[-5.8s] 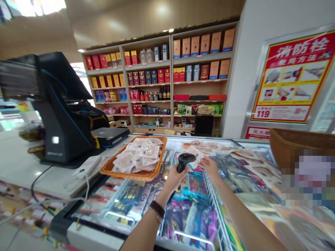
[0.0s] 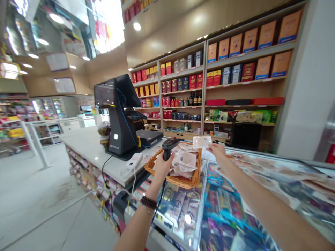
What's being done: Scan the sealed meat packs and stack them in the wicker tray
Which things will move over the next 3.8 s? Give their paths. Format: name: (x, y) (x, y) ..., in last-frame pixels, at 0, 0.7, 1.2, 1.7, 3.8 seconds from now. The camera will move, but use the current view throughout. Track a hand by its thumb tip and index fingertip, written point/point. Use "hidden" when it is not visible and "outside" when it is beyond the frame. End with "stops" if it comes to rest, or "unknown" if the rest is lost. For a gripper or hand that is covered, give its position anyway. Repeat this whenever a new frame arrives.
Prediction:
black handheld barcode scanner: (169, 146) (178, 155) (230, 168) (232, 175) (193, 151)
sealed white meat pack: hidden hidden (275, 198) (272, 199) (232, 156)
left hand: (176, 153)/(171, 157) (185, 163)/(180, 165) (242, 179)/(231, 179) (244, 189)/(233, 188) (202, 158)/(195, 162)

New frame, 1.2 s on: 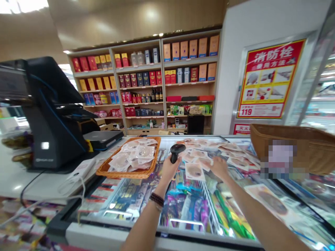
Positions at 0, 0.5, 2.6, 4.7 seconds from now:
black handheld barcode scanner: (177, 151) (179, 156) (147, 143) (186, 159)
sealed white meat pack: (206, 164) (203, 165) (181, 142) hidden
sealed white meat pack: (195, 172) (195, 172) (195, 172) (200, 153)
left hand: (184, 157)/(178, 160) (186, 163)/(180, 166) (154, 148)/(149, 153) (191, 168)/(186, 168)
right hand: (205, 160)/(209, 158) (199, 163)/(205, 161) (183, 142)/(187, 140) (202, 153)/(207, 154)

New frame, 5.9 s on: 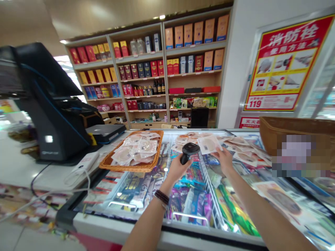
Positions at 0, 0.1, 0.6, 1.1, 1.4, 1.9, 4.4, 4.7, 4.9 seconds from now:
black handheld barcode scanner: (189, 151) (185, 148) (137, 137) (113, 152) (135, 147) (183, 147) (121, 138) (101, 154) (111, 151)
sealed white meat pack: (209, 144) (210, 143) (167, 128) (146, 136) hidden hidden hidden hidden hidden
sealed white meat pack: hidden hidden hidden hidden hidden (206, 149) (154, 136) (142, 151) (142, 151)
left hand: (194, 160)/(188, 161) (190, 156)/(185, 157) (143, 144)/(140, 148) (120, 158)/(118, 161) (142, 154)/(139, 157) (189, 154)/(184, 156) (129, 143)/(124, 149) (110, 157)/(105, 164) (120, 156)/(115, 163)
right hand: (214, 144)/(217, 147) (215, 143)/(218, 146) (176, 130)/(177, 129) (156, 135)/(155, 132) (183, 141)/(183, 139) (200, 151)/(206, 154) (161, 132)/(163, 131) (158, 142)/(158, 140) (175, 142)/(174, 141)

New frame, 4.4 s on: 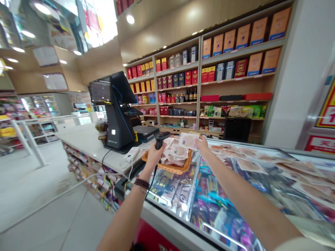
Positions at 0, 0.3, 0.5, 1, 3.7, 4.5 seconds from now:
black handheld barcode scanner: (161, 138) (147, 148) (153, 147) (204, 150) (176, 140) (183, 149)
sealed white meat pack: (189, 141) (178, 152) (178, 152) (178, 152) hidden hidden
sealed white meat pack: outside outside outside outside (199, 141) hidden
left hand: (167, 143)/(162, 147) (153, 152)/(148, 157) (159, 153)/(155, 158) (213, 160)/(205, 160) (183, 146)/(177, 150) (189, 156)/(184, 159)
right hand: (194, 138)/(195, 138) (190, 148)/(189, 145) (207, 150)/(206, 149) (325, 225)/(318, 203) (204, 139)/(206, 140) (230, 162)/(230, 160)

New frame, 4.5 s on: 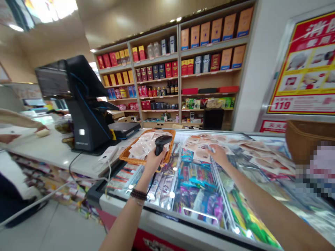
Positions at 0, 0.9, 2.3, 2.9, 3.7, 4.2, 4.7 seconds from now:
black handheld barcode scanner: (162, 143) (192, 152) (196, 151) (153, 133) (153, 139) (190, 143) (197, 152)
sealed white meat pack: (203, 155) (205, 154) (212, 144) hidden hidden hidden hidden
sealed white meat pack: hidden hidden hidden hidden hidden (218, 148) (210, 156)
left hand: (168, 149)/(163, 152) (199, 158)/(193, 161) (203, 159)/(197, 160) (159, 139)/(155, 142) (159, 144)/(155, 148) (197, 150)/(191, 153) (203, 160)/(197, 161)
right hand: (206, 149)/(207, 147) (206, 149)/(212, 153) (213, 147)/(218, 148) unknown

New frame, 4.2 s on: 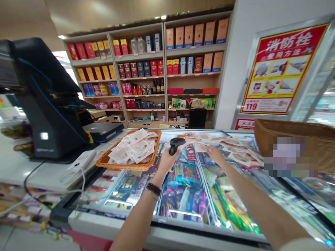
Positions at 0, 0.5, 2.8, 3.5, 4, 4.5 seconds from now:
black handheld barcode scanner: (176, 144) (182, 152) (114, 138) (154, 144) (173, 148) (173, 148)
sealed white meat pack: (202, 147) (195, 155) (145, 135) hidden hidden hidden
sealed white meat pack: hidden hidden hidden (179, 148) (187, 151) (185, 151)
left hand: (182, 150)/(177, 153) (188, 159)/(183, 161) (122, 144)/(118, 149) (160, 150)/(156, 154) (179, 152)/(174, 156) (179, 154)/(175, 156)

